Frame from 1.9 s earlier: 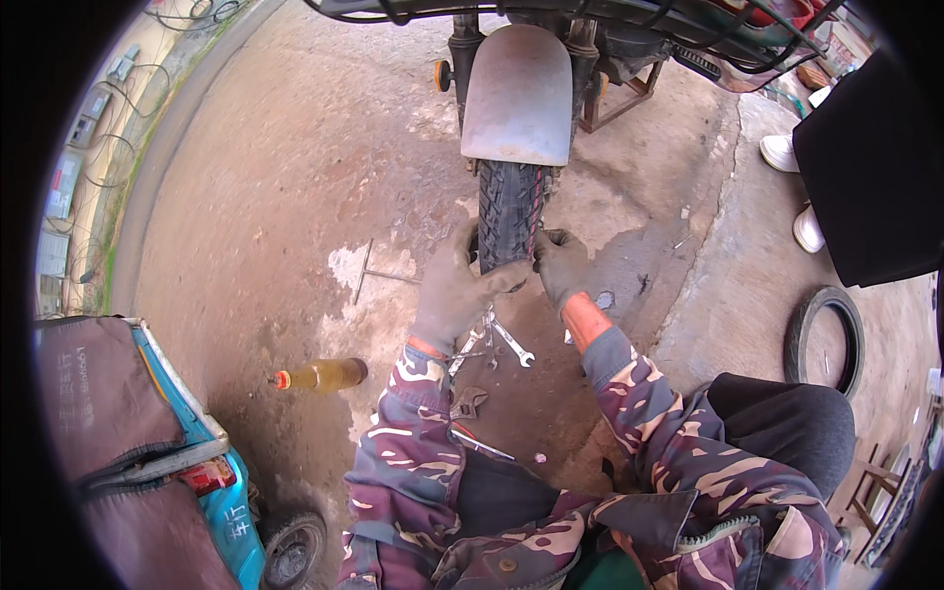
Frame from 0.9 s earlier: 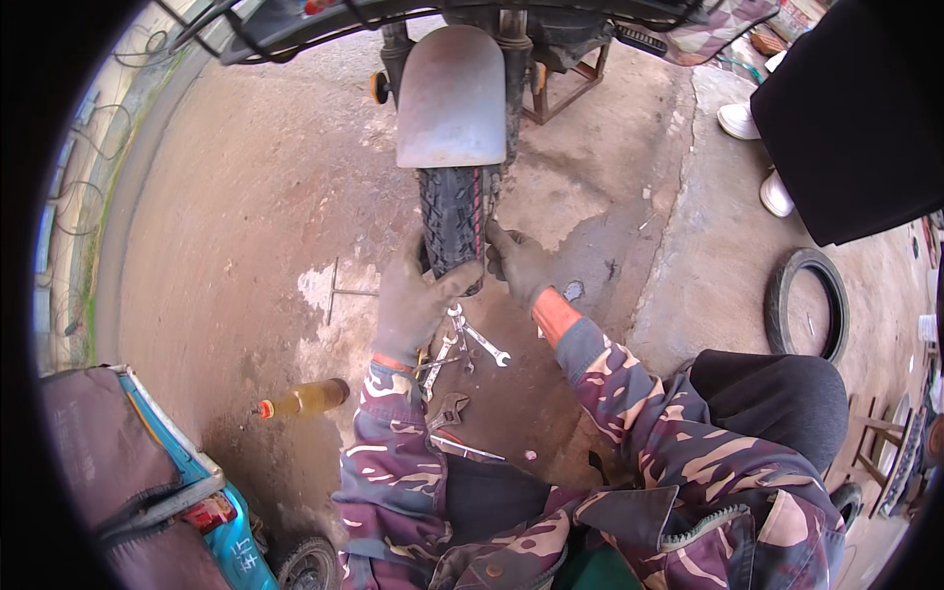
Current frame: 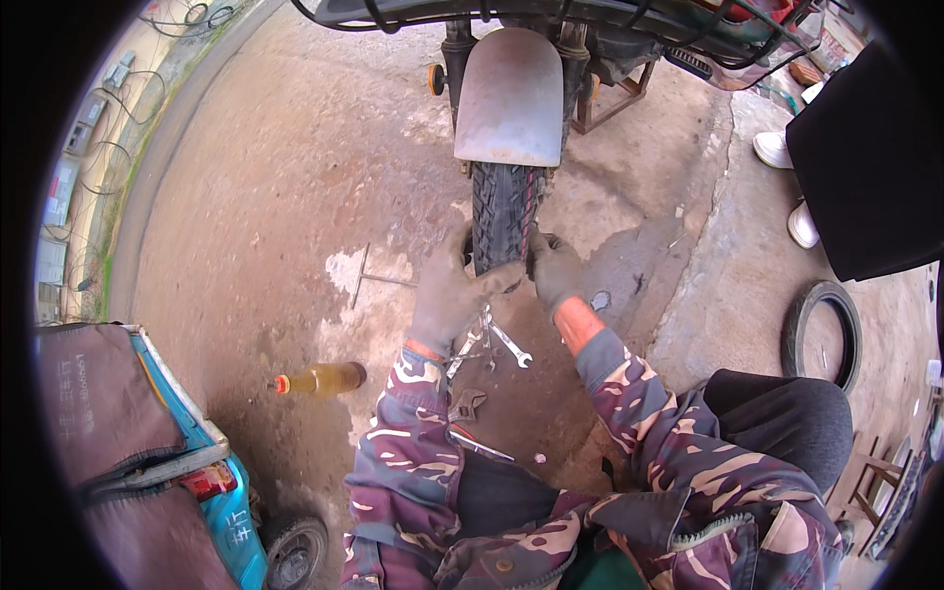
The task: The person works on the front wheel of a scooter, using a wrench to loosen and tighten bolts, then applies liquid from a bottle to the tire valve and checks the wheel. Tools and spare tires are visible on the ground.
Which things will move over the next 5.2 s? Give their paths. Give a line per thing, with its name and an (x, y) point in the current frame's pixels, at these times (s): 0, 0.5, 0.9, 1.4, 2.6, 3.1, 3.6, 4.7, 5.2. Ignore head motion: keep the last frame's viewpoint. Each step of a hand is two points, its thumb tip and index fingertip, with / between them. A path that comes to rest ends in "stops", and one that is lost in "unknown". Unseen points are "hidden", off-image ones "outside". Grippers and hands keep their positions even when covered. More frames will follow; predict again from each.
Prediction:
scooter front wheel with red-striped black tire: (503, 215) (503, 213) (495, 216) (496, 218) (494, 216) (491, 219) (490, 217) (469, 218) (469, 219)
left hand: (518, 265)/(486, 229) (518, 264)/(488, 226) (512, 261)/(475, 225) (509, 260)/(480, 227) (507, 261)/(480, 232) (502, 252)/(476, 227) (498, 255)/(470, 229) (473, 250)/(453, 225) (474, 252)/(457, 223)
right hand: (529, 228)/(523, 244) (532, 223)/(524, 243) (522, 230)/(527, 248) (521, 232)/(520, 249) (519, 227)/(517, 247) (518, 226)/(521, 245) (538, 221)/(515, 237) (527, 203)/(506, 225) (521, 204)/(507, 225)

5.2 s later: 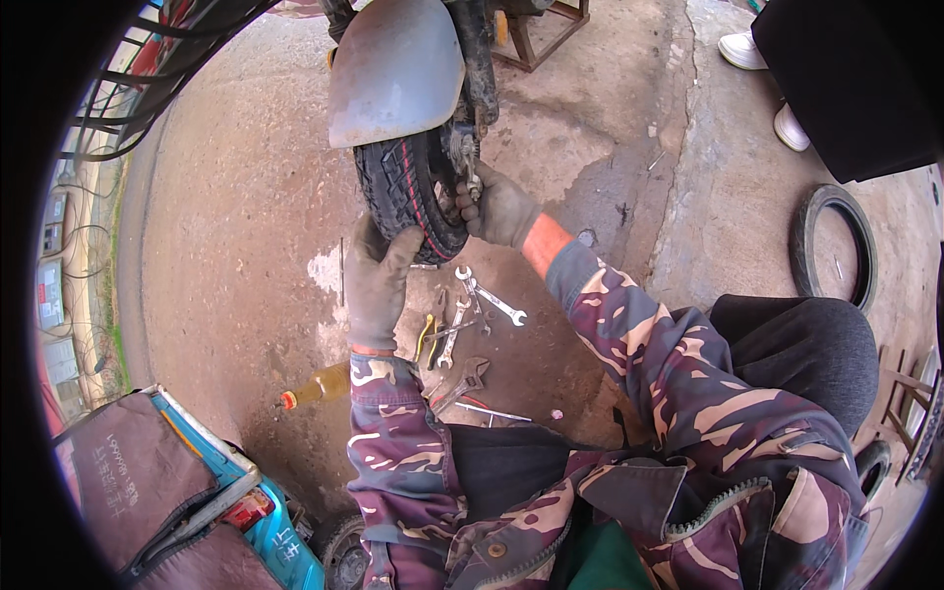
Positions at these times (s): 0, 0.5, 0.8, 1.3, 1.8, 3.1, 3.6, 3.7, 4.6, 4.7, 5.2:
yellow-handled pliers: (432, 327) (432, 327) (432, 327) (432, 327) (432, 327) (434, 320) (479, 341) (505, 337) (496, 228) stops
thin dark screwdriver: (450, 329) (450, 329) (450, 329) (450, 329) (450, 329) (450, 329) (479, 299) hidden hidden hidden hidden
left hand: (414, 227)/(398, 201) (398, 226)/(380, 205) (386, 223)/(375, 204) (395, 222)/(377, 205) (395, 215)/(375, 202) (449, 353)/(426, 339) (473, 332)/(485, 334) (493, 331)/(505, 332) (496, 250)/(495, 239) (494, 246)/(493, 235) (485, 242)/(489, 231)
right hand: (472, 160)/(462, 186) (482, 169)/(457, 186) (478, 178)/(455, 189) (481, 181)/(462, 191) (461, 186)/(455, 203) (470, 236)/(472, 236) (493, 290)/(496, 298) (490, 290)/(498, 307) (501, 251)/(500, 238) (497, 247)/(496, 234) (488, 245)/(490, 226)

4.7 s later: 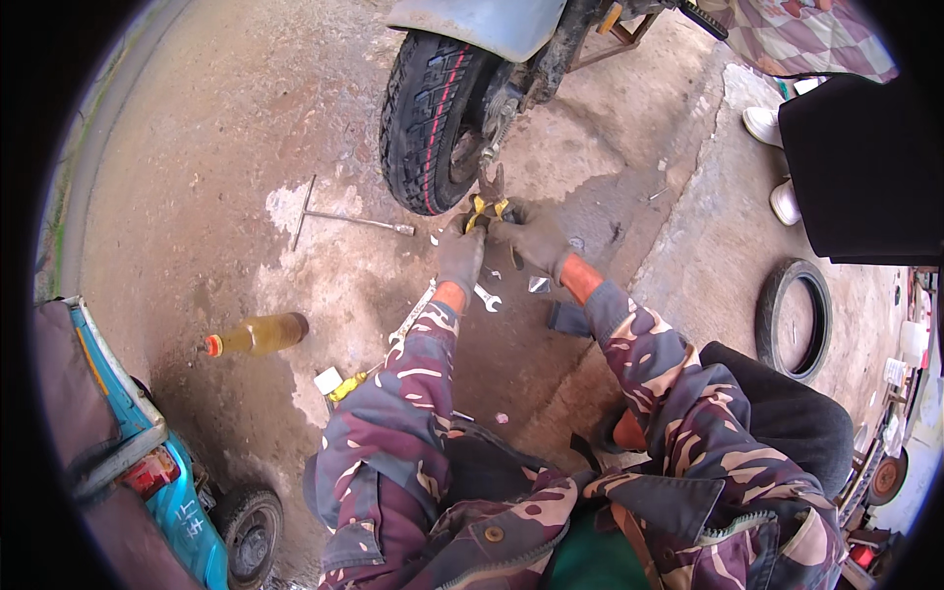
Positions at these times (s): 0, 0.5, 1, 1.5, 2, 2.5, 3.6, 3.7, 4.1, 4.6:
yellow-handled pliers: (488, 208) (486, 202) (485, 202) (487, 201) (488, 198) (489, 199) (492, 196) (494, 196) (498, 193) (502, 180)
left hand: (478, 228)/(479, 217) (473, 221)/(479, 211) (470, 227)/(474, 215) (490, 246)/(455, 208) (513, 266)/(445, 218) (510, 265)/(444, 219) (505, 262)/(448, 212) (502, 263)/(447, 212) stops
right hand: (492, 228)/(491, 215) (482, 224)/(486, 205) (473, 219)/(472, 220) (473, 215)/(470, 215) (475, 211)/(473, 211) (471, 214)/(470, 210) (464, 222)/(457, 217) (462, 229)/(454, 217) (462, 225)/(445, 227) (460, 239)/(452, 235)

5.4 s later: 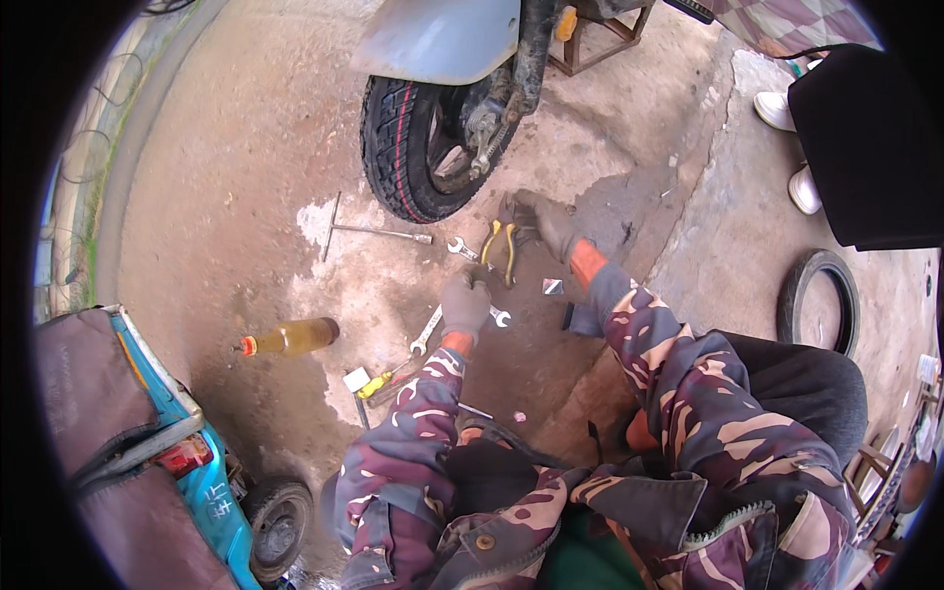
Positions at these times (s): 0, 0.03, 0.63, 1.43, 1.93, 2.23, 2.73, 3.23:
left hand: (485, 282)/(478, 263) (484, 282)/(480, 266) (436, 285)/(430, 259) (420, 220)/(414, 227) (424, 224)/(420, 231) (428, 227)/(424, 234) (437, 233)/(427, 231) (431, 237)/(422, 234)
right hand: (515, 195)/(507, 202) (520, 188)/(511, 196) (488, 150)/(462, 158) (483, 147)/(462, 165) (490, 151)/(465, 165) (478, 171)/(467, 181) (471, 167)/(461, 176) (468, 163)/(462, 181)

